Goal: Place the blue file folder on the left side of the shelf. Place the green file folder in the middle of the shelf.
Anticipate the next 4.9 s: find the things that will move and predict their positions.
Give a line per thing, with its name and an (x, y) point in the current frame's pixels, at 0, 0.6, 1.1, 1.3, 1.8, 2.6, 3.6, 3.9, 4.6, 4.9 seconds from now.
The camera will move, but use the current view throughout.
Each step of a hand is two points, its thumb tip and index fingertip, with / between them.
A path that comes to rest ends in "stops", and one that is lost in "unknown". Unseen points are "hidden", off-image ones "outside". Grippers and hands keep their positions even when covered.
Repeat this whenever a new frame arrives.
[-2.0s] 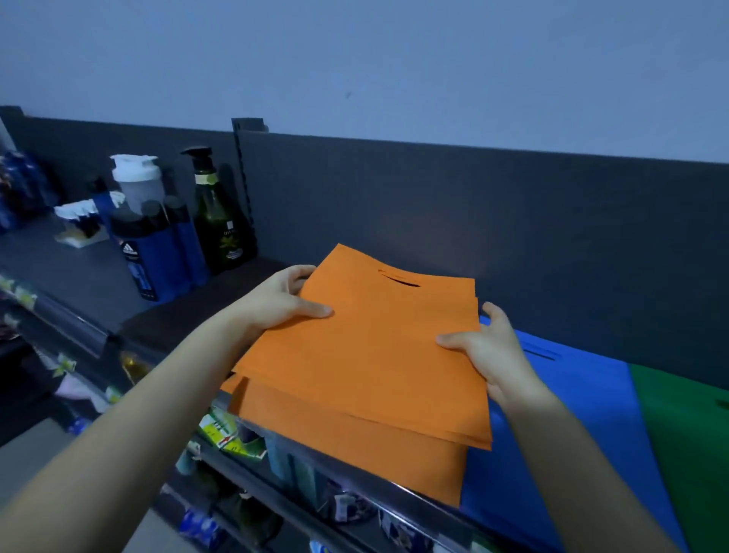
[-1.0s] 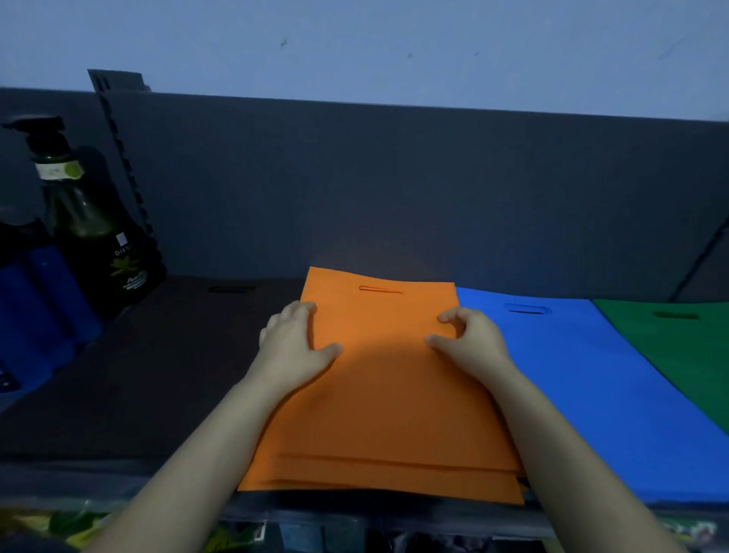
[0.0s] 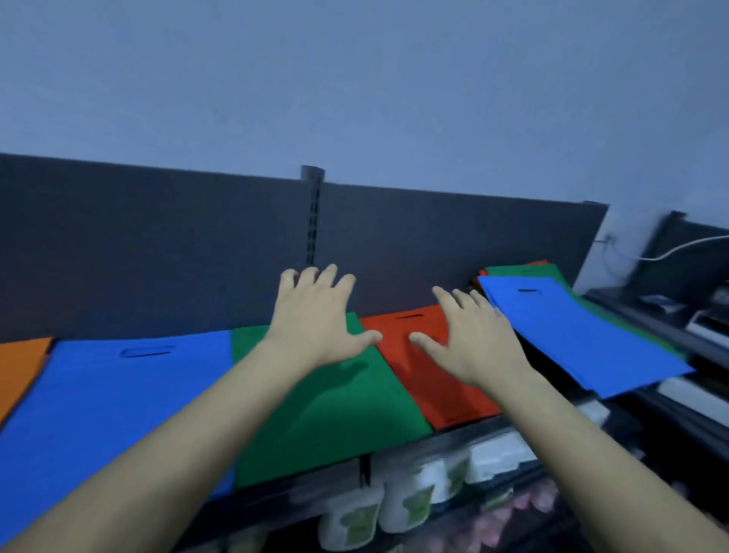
blue file folder bunch: (575, 333) (575, 333) (571, 343) (561, 348) (550, 350) (287, 383) (213, 344) stops
left hand: (386, 330)/(352, 270) (535, 306)/(510, 268) (557, 312)/(523, 301) (536, 313)/(496, 287) (515, 310)/(479, 275) (237, 337)/(205, 326) (135, 394)/(90, 355) (280, 345)/(235, 301) (520, 301)/(480, 267) (553, 309)/(510, 282)
right hand: (409, 327)/(438, 279) (559, 314)/(578, 292) (568, 324)/(580, 309) (575, 324)/(586, 308) (578, 311)/(573, 290) (361, 330)/(358, 296) (215, 358)/(240, 314) (310, 337)/(330, 292) (533, 310)/(541, 286) (578, 317)/(588, 304)

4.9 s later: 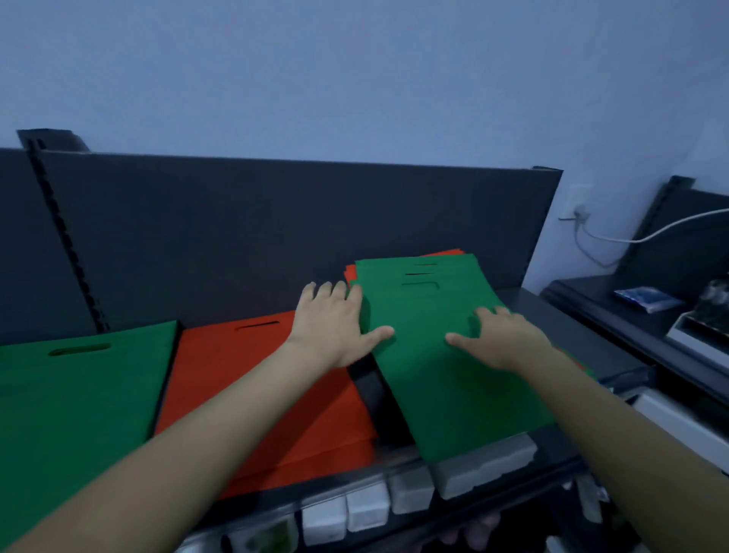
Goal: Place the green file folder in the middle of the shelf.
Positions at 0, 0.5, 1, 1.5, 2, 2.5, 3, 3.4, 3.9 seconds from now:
green file folder bunch: (450, 353) (444, 358) (431, 356) (422, 361) (423, 361) (424, 360) (399, 345) (264, 363) (99, 418)
left hand: (394, 325)/(355, 283) (404, 324)/(353, 300) (373, 321)/(328, 298) (371, 316)/(330, 299) (375, 321)/(340, 310) (389, 333)/(365, 288) (346, 305)/(317, 277) (162, 336)/(138, 309) outside
right hand: (446, 334)/(479, 311) (467, 335)/(489, 317) (472, 328)/(495, 329) (474, 321)/(487, 302) (473, 310)/(486, 292) (468, 320)/(486, 301) (463, 300)/(464, 286) (327, 301)/(331, 300) (136, 369)/(177, 341)

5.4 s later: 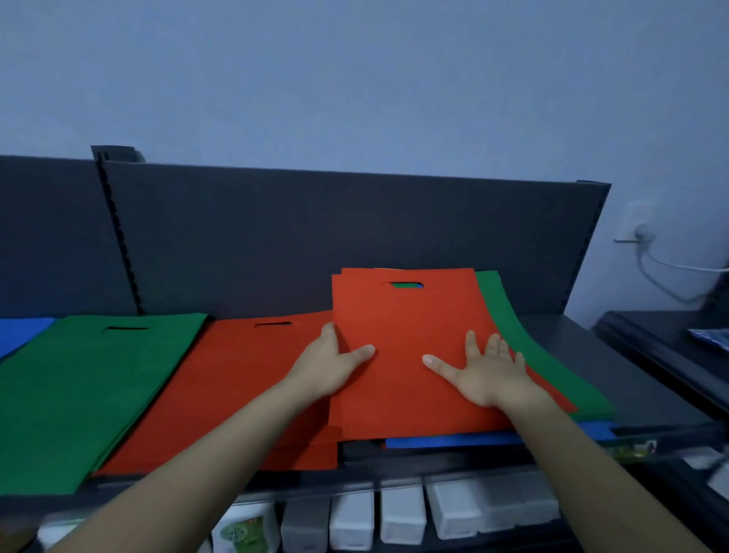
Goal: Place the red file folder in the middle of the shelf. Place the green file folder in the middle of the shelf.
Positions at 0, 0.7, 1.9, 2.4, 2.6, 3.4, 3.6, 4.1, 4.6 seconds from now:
red file folder bunch: (416, 353) (415, 354) (239, 392) (232, 384) stops
green file folder bunch: (518, 336) (518, 336) (518, 336) (518, 336) (518, 336) (425, 350) (422, 347) (404, 355) (407, 340)
left hand: (372, 346)/(340, 329) (369, 333)/(352, 307) (232, 393)/(234, 363) (279, 354)/(271, 327) (332, 349)/(319, 320) (395, 342)/(357, 309) (377, 337)/(345, 298) (354, 341)/(342, 327) (347, 314)/(341, 312)
right hand: (425, 357)/(473, 329) (435, 352)/(492, 326) (292, 388)/(324, 359) (342, 317)/(358, 306) (421, 339)/(447, 324) (447, 355)/(488, 342) (448, 347)/(482, 333) (457, 349)/(484, 342) (467, 334)/(488, 326)

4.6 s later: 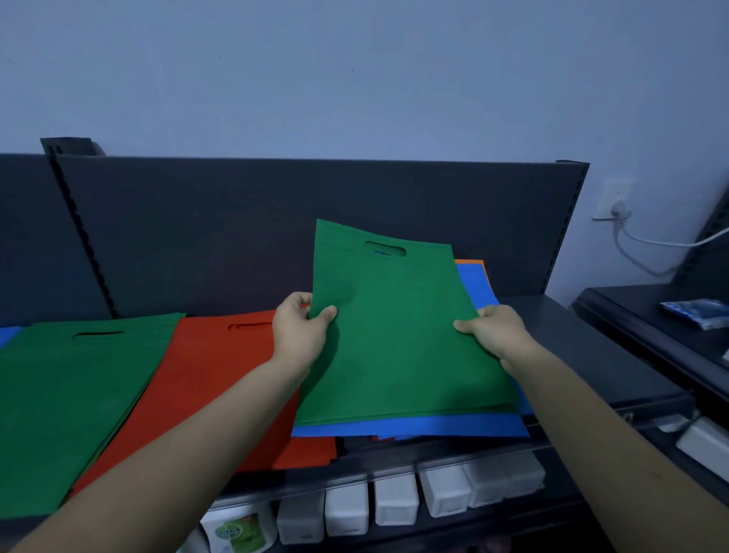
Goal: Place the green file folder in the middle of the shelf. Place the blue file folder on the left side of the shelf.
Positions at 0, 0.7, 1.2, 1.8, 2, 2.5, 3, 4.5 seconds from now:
green file folder bunch: (393, 331) (389, 331) (188, 355) outside outside outside stops
blue file folder bunch: (427, 426) (427, 426) (427, 426) (427, 426) (427, 426) (427, 426) (427, 426) (393, 349)
left hand: (332, 307)/(325, 306) (320, 295)/(320, 289) (110, 350)/(124, 310) outside outside outside (257, 326)/(233, 297) (351, 333)/(348, 322)
right hand: (452, 321)/(473, 311) (454, 307)/(468, 289) (304, 307)/(313, 279) outside outside (112, 380)/(148, 373) (326, 324)/(358, 301) (435, 315)/(461, 311)

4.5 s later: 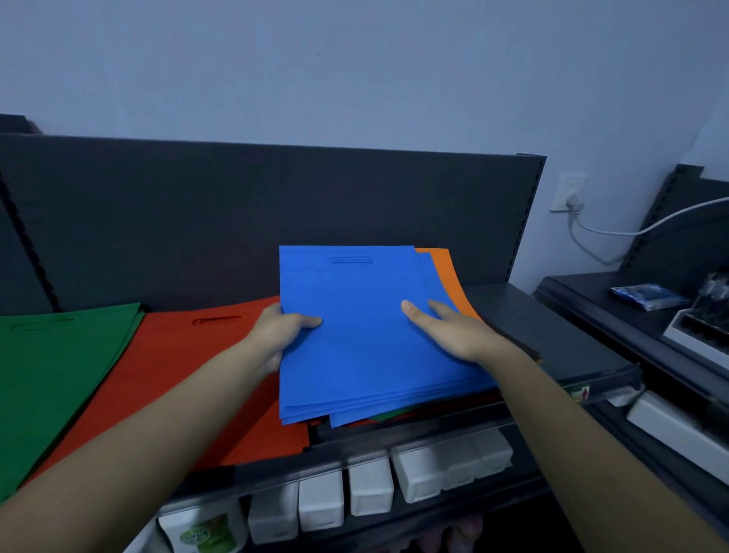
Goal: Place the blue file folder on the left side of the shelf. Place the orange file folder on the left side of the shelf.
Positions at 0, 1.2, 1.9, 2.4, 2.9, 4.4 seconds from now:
blue file folder bunch: (364, 331) (189, 330) outside outside outside outside
orange file folder: (450, 279) (450, 279) (450, 279) (450, 279) (450, 279) (397, 330)
left hand: (322, 322)/(318, 311) (87, 310)/(73, 274) outside outside outside (383, 333)/(354, 305)
right hand: (406, 298)/(431, 297) (228, 291)/(240, 271) outside outside outside (435, 324)/(467, 315)

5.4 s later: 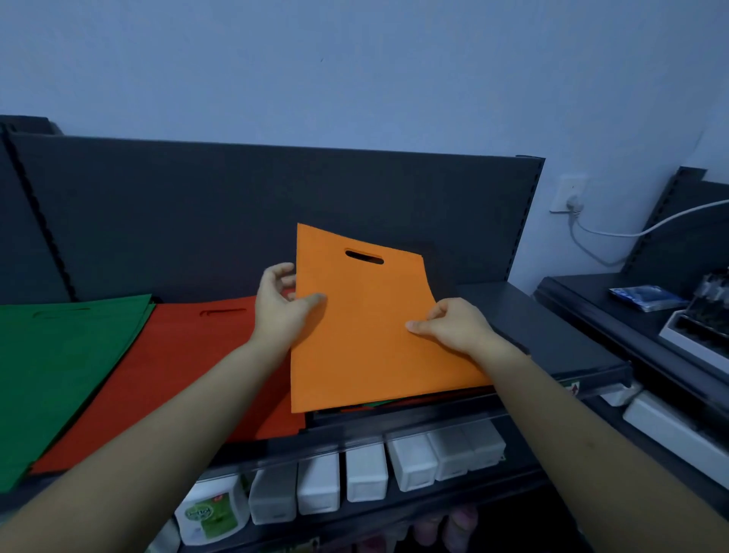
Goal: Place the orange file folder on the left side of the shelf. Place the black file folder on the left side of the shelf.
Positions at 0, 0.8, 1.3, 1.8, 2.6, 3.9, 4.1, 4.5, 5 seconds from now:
orange file folder: (364, 331) (169, 351) outside outside outside hidden hidden hidden hidden
black file folder: (456, 291) (456, 291) (456, 291) (456, 291) (456, 291) (456, 291) (456, 291) (400, 341) (376, 336)
left hand: (323, 294)/(298, 269) (126, 302)/(106, 258) outside outside outside (248, 318)/(249, 261) (313, 317)/(305, 268) (382, 321)/(368, 294) (335, 302)/(295, 275)
right hand: (405, 324)/(427, 326) (274, 299)/(251, 288) outside outside outside (266, 319)/(324, 285) (334, 319)/(384, 292) (397, 307)/(438, 288) (391, 304)/(433, 293)

